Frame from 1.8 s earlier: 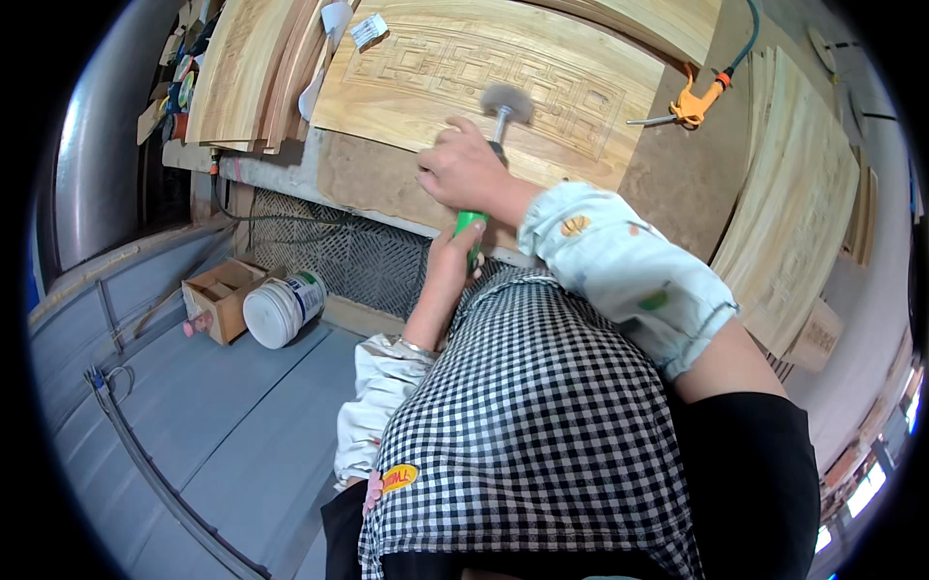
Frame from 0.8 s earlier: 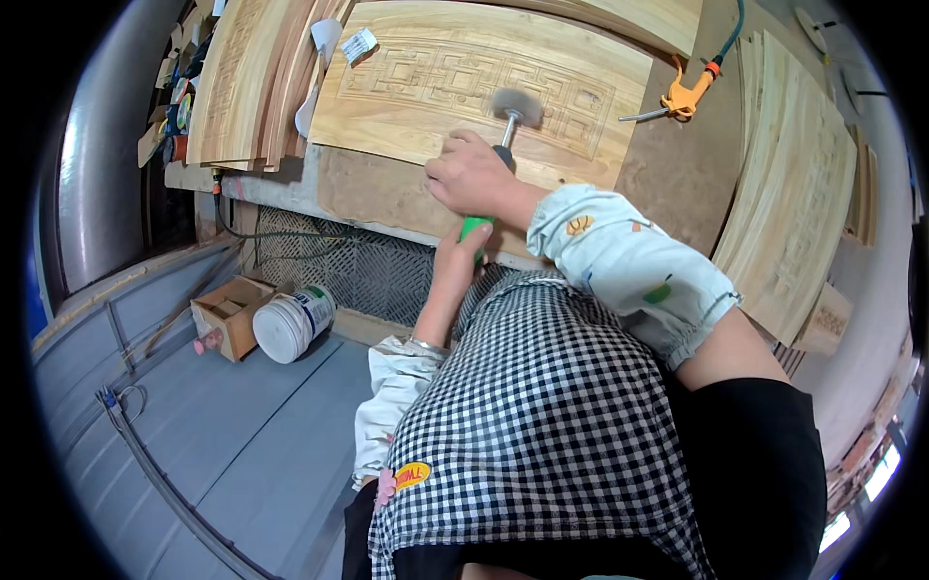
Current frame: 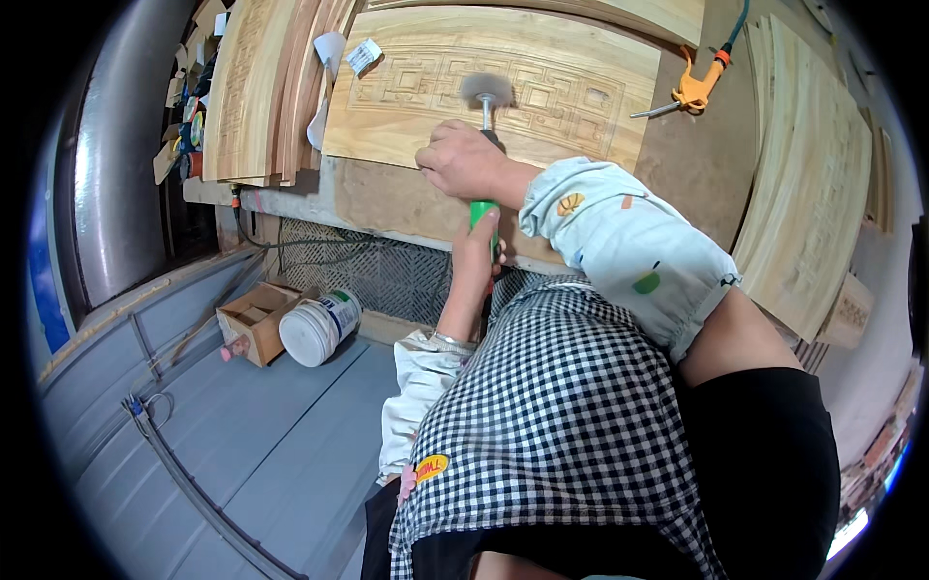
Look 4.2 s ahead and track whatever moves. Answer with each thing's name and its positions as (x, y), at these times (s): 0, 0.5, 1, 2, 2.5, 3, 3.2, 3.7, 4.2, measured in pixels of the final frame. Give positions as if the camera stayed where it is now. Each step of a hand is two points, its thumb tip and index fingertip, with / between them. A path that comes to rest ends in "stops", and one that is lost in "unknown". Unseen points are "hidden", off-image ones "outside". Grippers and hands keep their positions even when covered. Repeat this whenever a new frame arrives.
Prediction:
green rotary tool with brush head: (486, 181) (499, 149) (500, 129) (501, 131) (509, 127) (503, 135) (502, 154) (527, 198) (554, 183)
small folded sandpaper with printed back: (364, 57) (364, 57) (364, 57) (364, 57) (364, 57) (364, 57) (364, 57) (364, 57) (391, 58)
left hand: (492, 214)/(496, 229) (493, 184)/(497, 202) (493, 167)/(496, 183) (492, 168)/(499, 186) (503, 166)/(510, 184) (500, 174)/(504, 190) (498, 189)/(501, 201) (430, 164)/(429, 156) (384, 65)/(392, 72)
right hand: (429, 172)/(437, 171) (439, 135)/(446, 136) (441, 126)/(447, 128) (441, 127)/(450, 128) (448, 127)/(457, 127) (437, 131)/(446, 131) (440, 148)/(449, 146) (521, 184)/(553, 198) (586, 171)/(592, 178)

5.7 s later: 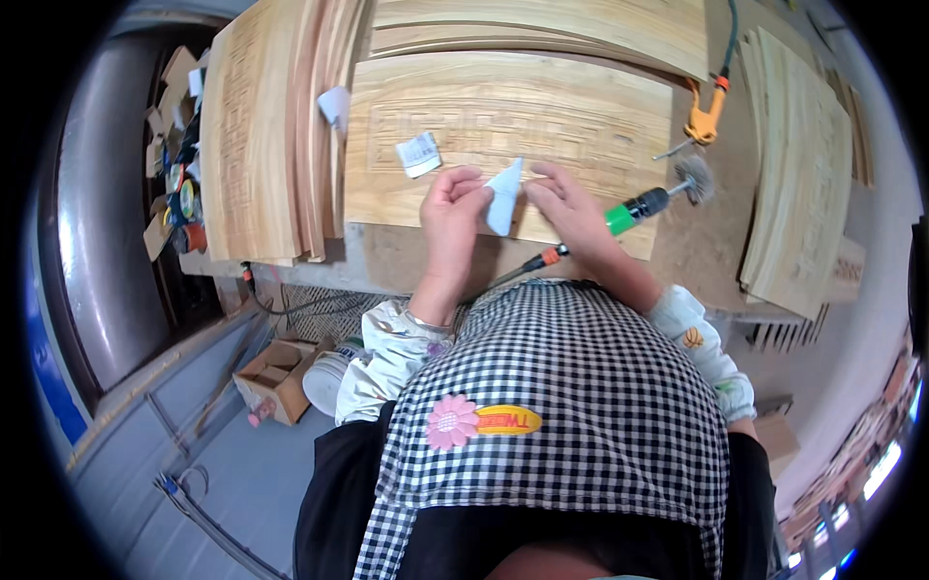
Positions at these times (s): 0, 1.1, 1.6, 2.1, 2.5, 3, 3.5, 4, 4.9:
light blue sandpaper disc: (502, 197) (569, 228) (581, 241) (577, 225) (563, 229) (557, 245) (572, 209) (576, 205) (562, 234)
left hand: (490, 186)/(483, 170) (543, 201)/(539, 191) (559, 215)/(577, 201) (572, 193)/(570, 186) (570, 201)/(568, 198) (570, 196)/(568, 198) (559, 196)/(566, 161) (568, 197)/(569, 157) (568, 205)/(567, 201)
right hand: (532, 187)/(531, 172) (590, 195)/(572, 193) (601, 187)/(585, 192) (605, 179)/(580, 182) (573, 211)/(572, 198) (564, 225)/(563, 212) (584, 185)/(586, 177) (586, 180)/(587, 172) (581, 192)/(581, 187)

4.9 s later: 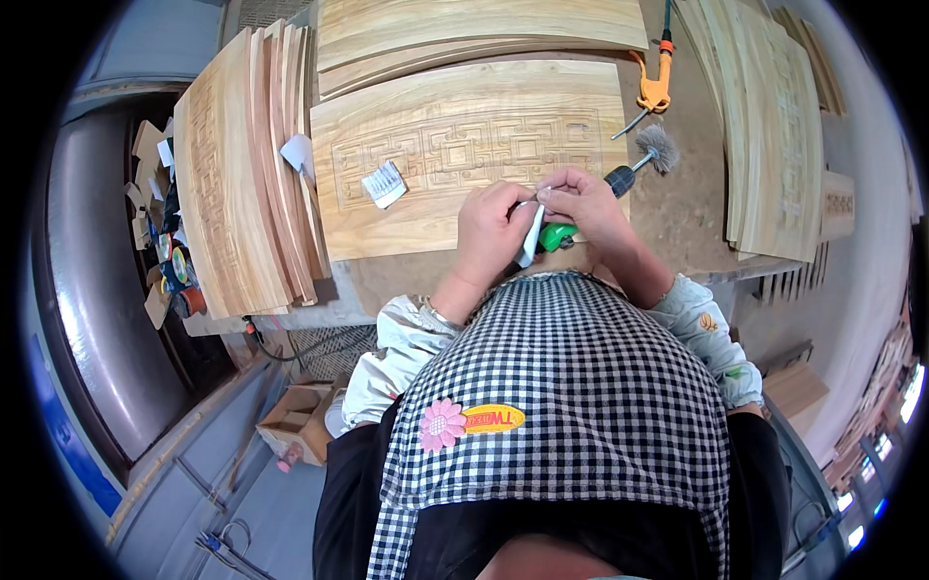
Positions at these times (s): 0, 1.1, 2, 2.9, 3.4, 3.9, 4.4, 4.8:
light blue sandpaper disc: (531, 233) hidden hidden (498, 124) (513, 120) (504, 119) (498, 121) (494, 123)
left hand: (531, 204)/(530, 201) (508, 120)/(499, 121) (530, 120)/(526, 121) (493, 122)/(484, 118) (509, 121)/(498, 118) (504, 121)/(494, 119) (519, 122)/(510, 122) (503, 124)/(496, 125)
right hand: (542, 189)/(542, 183) (559, 111)/(571, 85) (581, 106)/(596, 86) (574, 104)/(592, 85) stops

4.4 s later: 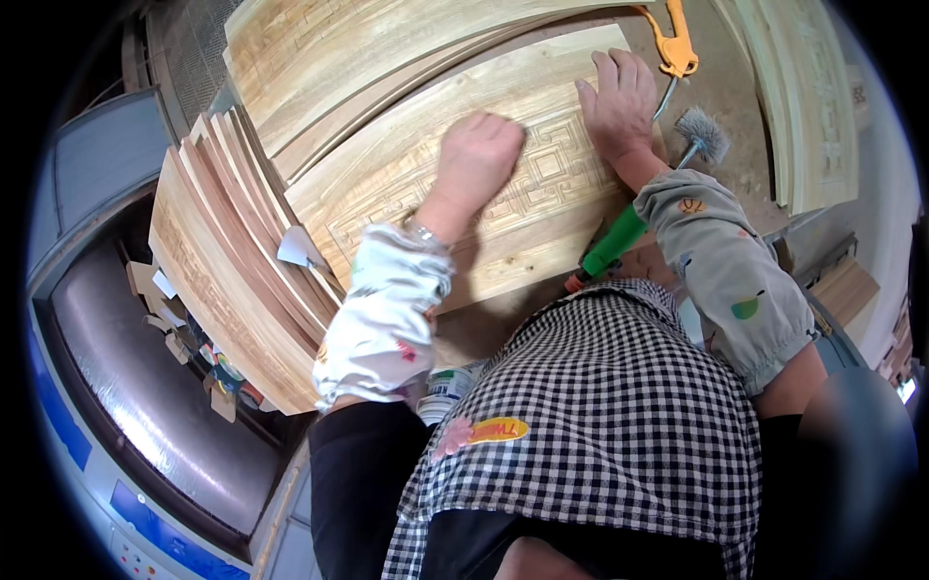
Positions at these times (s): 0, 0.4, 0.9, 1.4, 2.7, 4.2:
light blue sandpaper disc: (501, 142) (496, 146) (490, 151) (507, 224) (521, 124) (516, 122)
left hand: (525, 136)/(515, 141) (507, 144)/(500, 150) (479, 160)/(471, 165) (482, 208)/(481, 210) (433, 228)/(396, 245) (430, 227)/(394, 244)
right hand: (579, 85)/(596, 55) (578, 86)/(595, 56) (575, 89)/(594, 58) (522, 190)/(509, 160) (534, 123)/(528, 123) (525, 118)/(524, 120)

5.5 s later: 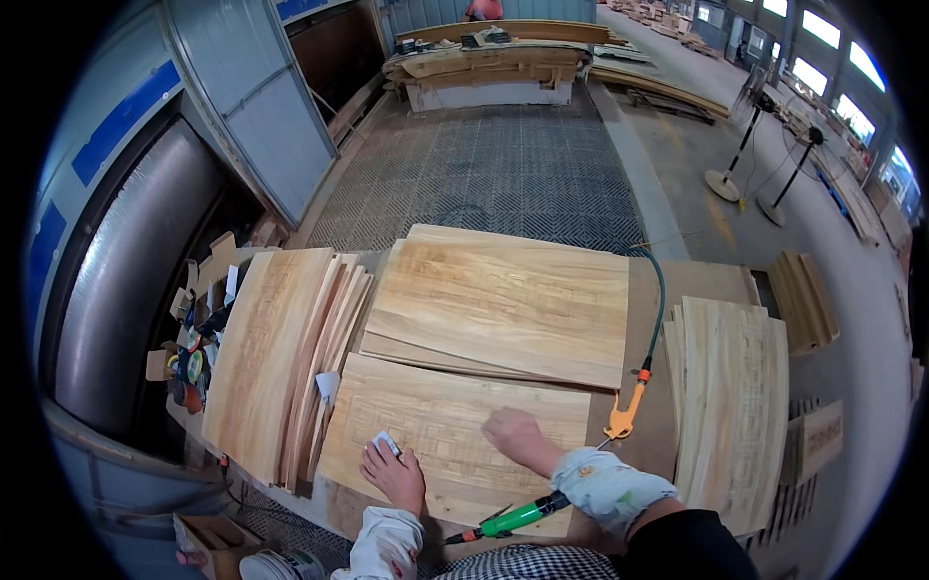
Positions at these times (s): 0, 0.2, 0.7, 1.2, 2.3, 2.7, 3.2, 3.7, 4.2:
light blue sandpaper disc: hidden hidden (482, 430) hidden hidden (500, 425) (488, 426) (494, 428) (480, 425)
right hand: (485, 433)/(490, 434) (462, 429)/(465, 430) (493, 432)/(491, 431) (480, 424)/(480, 425) (477, 419)/(479, 421) (498, 424)/(501, 424) (490, 422)/(496, 422) (492, 422)/(497, 421) (484, 428)/(491, 427)

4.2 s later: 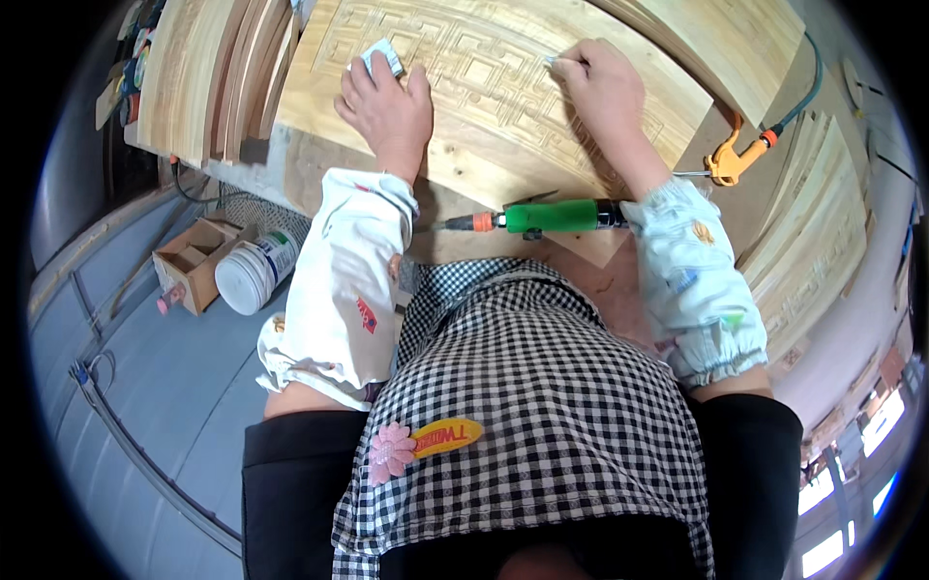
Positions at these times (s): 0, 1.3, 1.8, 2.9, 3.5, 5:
light blue sandpaper disc: (550, 61) (534, 119) (541, 137) (534, 135) (512, 137) hidden
right hand: (557, 66)/(566, 70) (544, 117)/(548, 119) (544, 129)/(554, 132) (541, 134)/(550, 134) (521, 136)/(528, 134) (492, 117)/(500, 114)

